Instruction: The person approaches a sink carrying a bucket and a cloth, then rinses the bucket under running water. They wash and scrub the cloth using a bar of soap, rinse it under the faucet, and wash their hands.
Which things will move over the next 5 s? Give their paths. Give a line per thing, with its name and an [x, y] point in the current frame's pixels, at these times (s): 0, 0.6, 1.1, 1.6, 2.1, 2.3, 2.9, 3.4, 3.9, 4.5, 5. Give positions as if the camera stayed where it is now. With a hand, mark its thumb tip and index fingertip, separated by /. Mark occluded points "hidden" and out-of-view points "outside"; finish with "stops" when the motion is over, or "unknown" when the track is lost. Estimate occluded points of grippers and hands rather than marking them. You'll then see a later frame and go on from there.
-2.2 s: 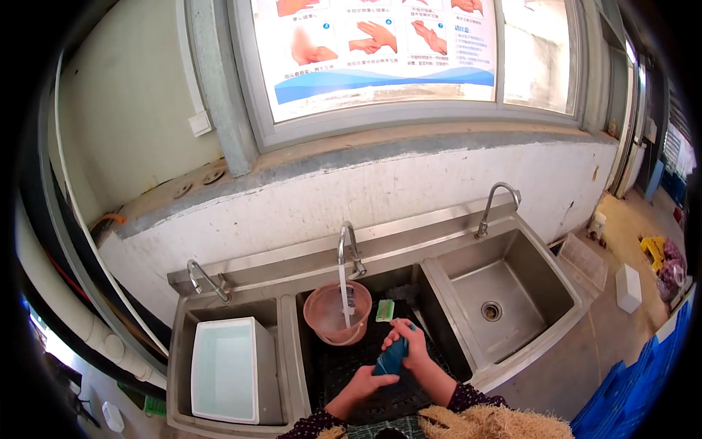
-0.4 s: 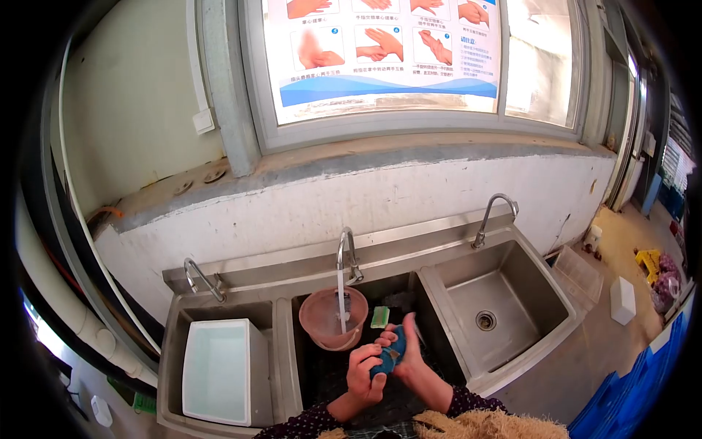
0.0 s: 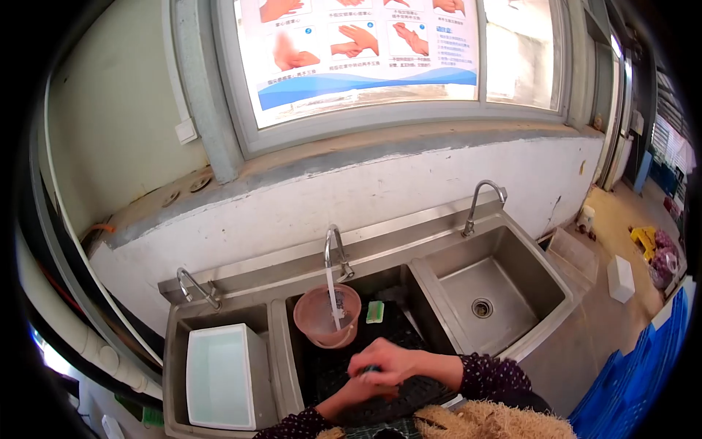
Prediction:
teal cloth: [371, 371] [364, 365] [356, 358] [368, 340] hidden hidden hidden [367, 355] [354, 343] [375, 319] [370, 329]
left hand: [393, 391]/[397, 377] [368, 370]/[363, 373] [334, 335]/[334, 328] [363, 328]/[353, 327] [411, 367]/[407, 363] [406, 376]/[402, 375] [398, 381]/[396, 376] [355, 343]/[350, 340] [334, 332]/[345, 330] [337, 347]/[314, 326] [361, 355]/[360, 349]
right hand: [364, 378]/[357, 374] [349, 428]/[352, 419] [340, 368]/[351, 353] [398, 292]/[393, 303] [387, 323]/[386, 331] [373, 336]/[370, 343] [362, 350]/[364, 357] [362, 342]/[363, 342] [358, 333]/[356, 329] [394, 303]/[387, 308] [382, 317]/[384, 310]

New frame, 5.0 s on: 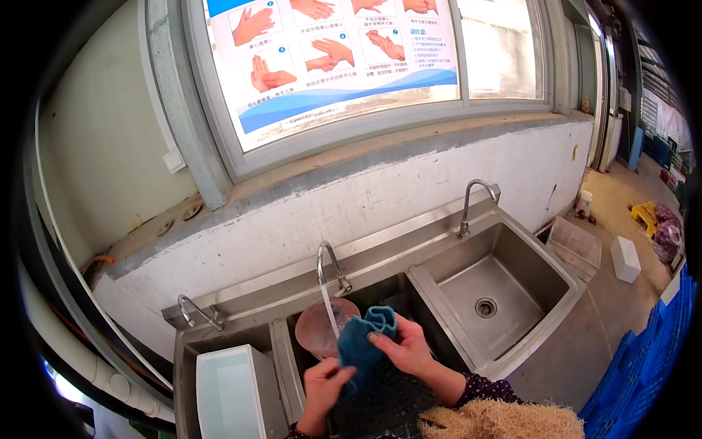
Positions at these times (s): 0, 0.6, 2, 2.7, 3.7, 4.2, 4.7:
teal cloth: [362, 345] [327, 336] [339, 382] [315, 370] [348, 393] [339, 419] [347, 435]
left hand: [357, 370]/[355, 364] [310, 356]/[320, 330] [364, 373]/[365, 355] [351, 373]/[347, 355] [364, 389]/[362, 375] [352, 409]/[347, 400] [360, 425]/[351, 418]
right hand: [371, 334]/[372, 326] [321, 376]/[325, 356] [317, 379]/[324, 357] [338, 364]/[309, 361] [356, 378]/[351, 388] [346, 332]/[343, 332] [334, 284]/[335, 282]

